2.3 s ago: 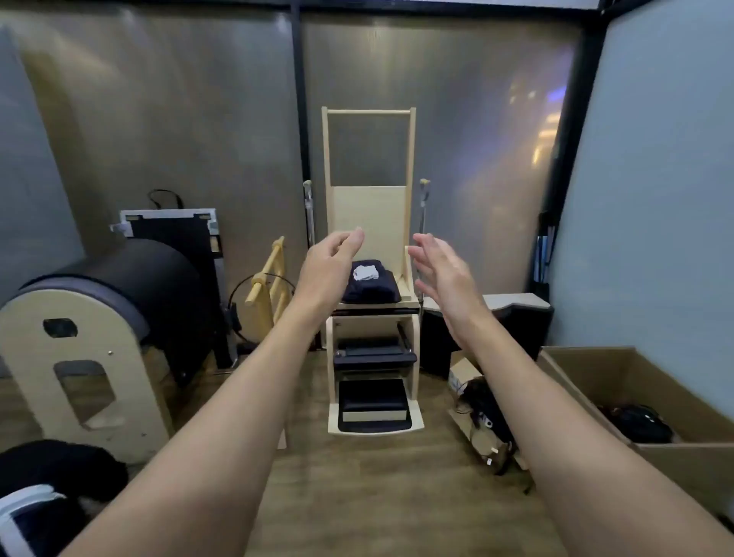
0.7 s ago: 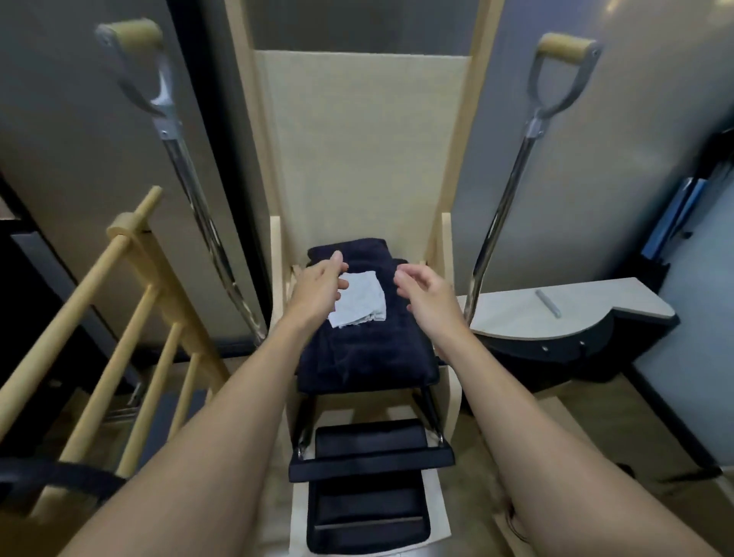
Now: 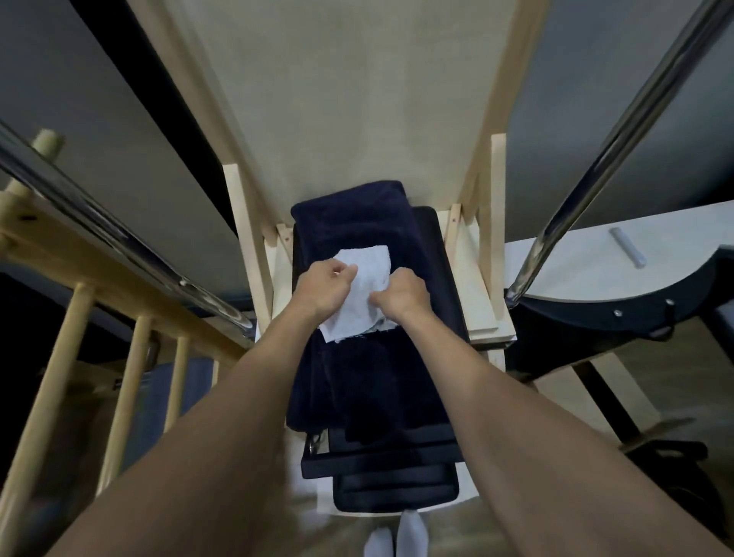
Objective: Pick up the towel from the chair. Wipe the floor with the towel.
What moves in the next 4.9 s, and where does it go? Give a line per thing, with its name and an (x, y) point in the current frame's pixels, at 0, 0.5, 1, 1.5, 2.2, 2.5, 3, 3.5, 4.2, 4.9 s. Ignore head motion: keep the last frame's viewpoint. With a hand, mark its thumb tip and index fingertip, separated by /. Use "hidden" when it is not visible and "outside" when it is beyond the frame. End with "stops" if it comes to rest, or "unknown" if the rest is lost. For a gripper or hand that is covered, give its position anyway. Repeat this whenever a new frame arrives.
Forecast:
small white towel: (360, 293) (433, 239) outside hidden hidden hidden hidden hidden hidden outside
left hand: (352, 265)/(352, 275) (432, 167)/(442, 184) outside unknown
right hand: (373, 297)/(382, 294) (456, 207)/(448, 193) outside unknown

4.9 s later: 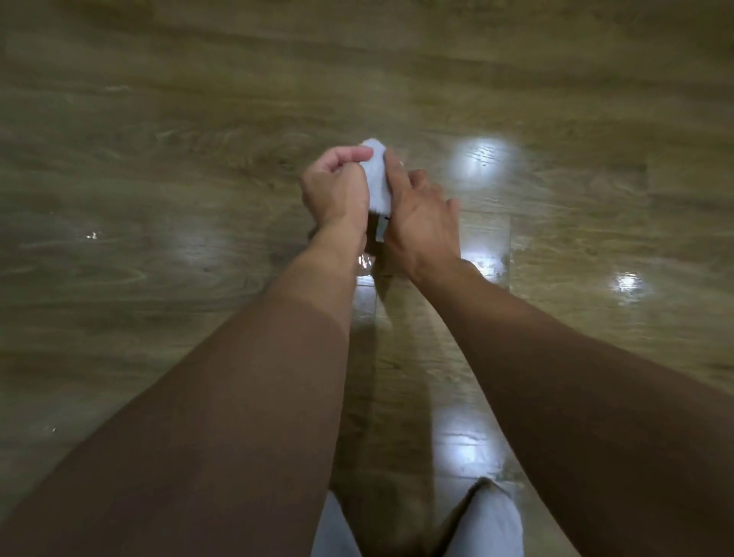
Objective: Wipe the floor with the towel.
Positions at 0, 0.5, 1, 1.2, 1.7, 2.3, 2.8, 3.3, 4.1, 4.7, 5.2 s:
small white towel: (374, 184) (318, 175) (319, 142) (337, 159) (335, 130) (357, 74) (326, 93) (282, 86) (333, 64) (383, 97) (381, 73)
left hand: (352, 188)/(373, 159) (255, 185)/(254, 169) (275, 189)/(256, 170) (282, 187)/(258, 169) (269, 189)/(247, 165) (275, 190)/(256, 160) (282, 194)/(267, 162) (293, 176)/(286, 151) (292, 171)/(290, 144) (313, 151)/(303, 134) (340, 136)/(326, 115)
right hand: (383, 221)/(391, 147) (289, 207)/(292, 162) (283, 157)/(298, 113) (329, 180)/(330, 139) (322, 153)/(323, 115) (327, 87)/(347, 56) (303, 117)/(314, 81) (267, 109)/(265, 73) (293, 80)/(313, 45) (353, 116)/(369, 78) (351, 91)/(369, 57)

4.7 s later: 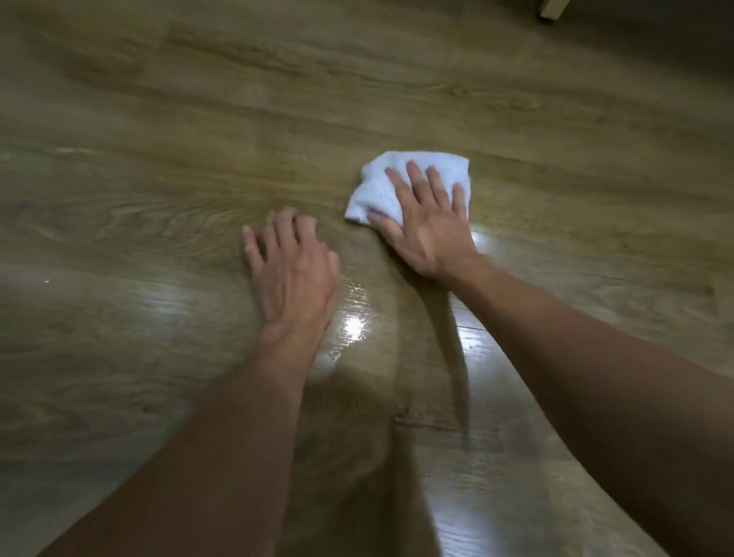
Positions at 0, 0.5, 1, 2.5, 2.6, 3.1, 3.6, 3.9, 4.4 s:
small white towel: (413, 189) (410, 162) (405, 158) (450, 172) (456, 208) (476, 212) (507, 233) (559, 222) (620, 238)
left hand: (322, 247)/(311, 225) (358, 231)/(341, 203) (358, 231)/(340, 202) (361, 225)/(349, 196) (362, 224)/(347, 196) (368, 224)/(356, 194) (376, 227)/(361, 198) (472, 244)/(468, 213) (488, 248)/(461, 204)
right hand: (376, 209)/(395, 167) (374, 180)/(396, 145) (368, 176)/(388, 144) (393, 183)/(428, 150) (414, 233)/(432, 188) (437, 232)/(456, 190) (468, 248)/(486, 207) (515, 215)/(544, 191) (582, 235)/(610, 208)

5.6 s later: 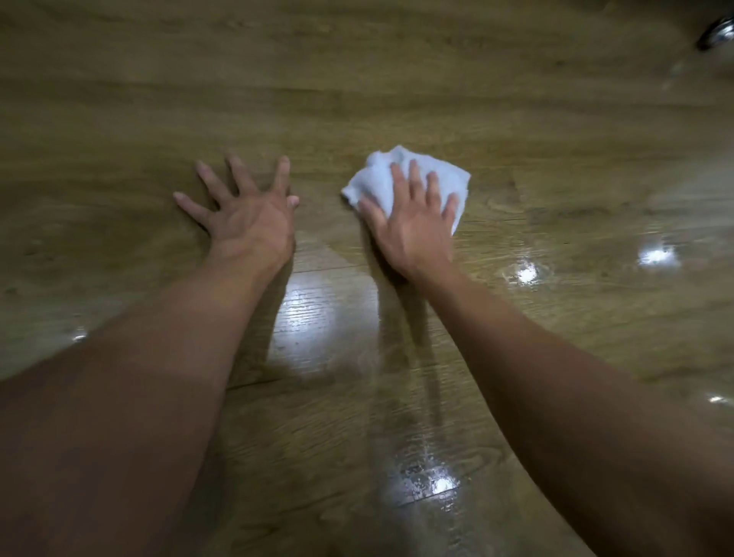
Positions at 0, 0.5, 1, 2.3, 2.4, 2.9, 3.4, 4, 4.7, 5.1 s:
small white towel: (408, 189) (390, 185) (439, 188) (615, 196) (585, 193) (625, 191) (674, 218) (619, 218) (541, 279) (500, 259)
left hand: (290, 191)/(278, 155) (289, 196)/(290, 161) (352, 220)/(368, 171) (526, 237)/(489, 202) (524, 236)/(490, 201) (563, 273)/(548, 211) (555, 275)/(542, 210) (551, 273)/(540, 212) (469, 334)/(462, 237) (451, 326)/(438, 234)
right hand: (368, 198)/(398, 167) (350, 195)/(381, 161) (399, 200)/(428, 166) (586, 185)/(615, 172) (550, 192)/(578, 173) (598, 181)/(621, 170) (649, 200)/(675, 194) (582, 212)/(607, 203) (514, 307)/(521, 265) (470, 279)/(489, 235)

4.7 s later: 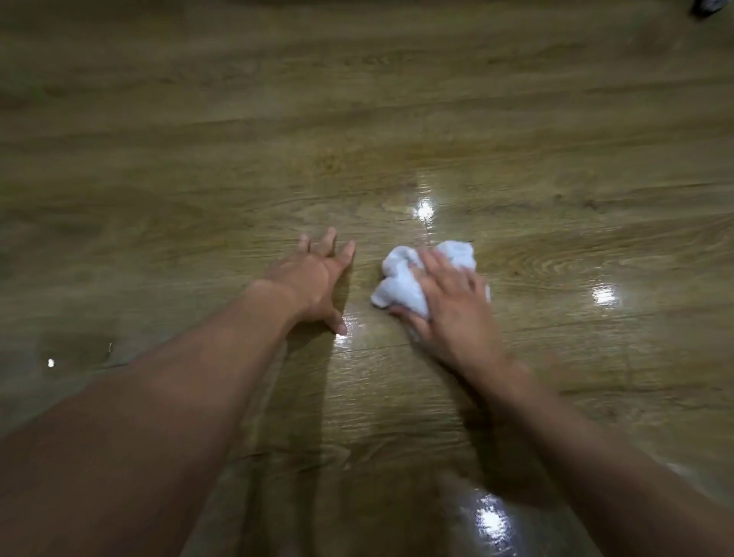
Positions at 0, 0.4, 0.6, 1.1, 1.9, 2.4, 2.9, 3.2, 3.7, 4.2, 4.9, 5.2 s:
small white towel: (429, 278) (385, 259) (402, 252) (359, 267) (288, 290) (242, 275) (184, 269) (161, 311) (97, 321) (57, 354) (71, 340) (10, 361)
left hand: (346, 333)/(350, 238) (327, 324)/(325, 236) (273, 334)/(302, 246) (277, 336)/(284, 240) (241, 318)/(222, 255) (209, 297)/(206, 246) (148, 287)/(159, 237) (96, 351)/(129, 305) (57, 379)/(64, 345) (23, 387)/(31, 386) (51, 373)/(49, 358) outside
right hand: (395, 307)/(412, 265) (350, 278)/(375, 235) (373, 275)/(383, 233) (345, 298)/(343, 254) (251, 312)/(276, 266) (220, 294)/(235, 252) (163, 288)/(159, 241) (163, 333)/(145, 283) (106, 348)/(79, 302) (75, 365)/(66, 327) (80, 377)/(70, 335) outside

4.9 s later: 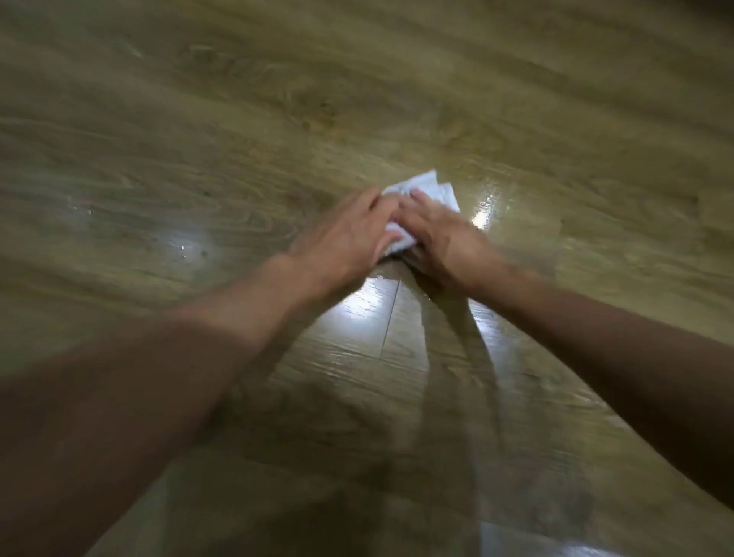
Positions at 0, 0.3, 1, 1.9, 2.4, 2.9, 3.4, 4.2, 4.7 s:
small white towel: (406, 212) (337, 208) (256, 282) (330, 221) (356, 210) (396, 204) (404, 243) (454, 288) (489, 260)
left hand: (395, 234)/(386, 220) (313, 160)/(314, 168) (275, 179)/(282, 177) (275, 198)/(282, 194) (298, 222)/(304, 182) (315, 227)/(323, 187) (324, 230)/(323, 191) (407, 246)/(392, 223) (419, 263)/(394, 212)
right hand: (388, 248)/(381, 207) (317, 233)/(317, 185) (248, 333)/(238, 279) (309, 266)/(308, 212) (343, 247)/(340, 202) (380, 239)/(390, 196) (394, 277)/(399, 236) (430, 327)/(442, 281) (464, 290)/(481, 250)

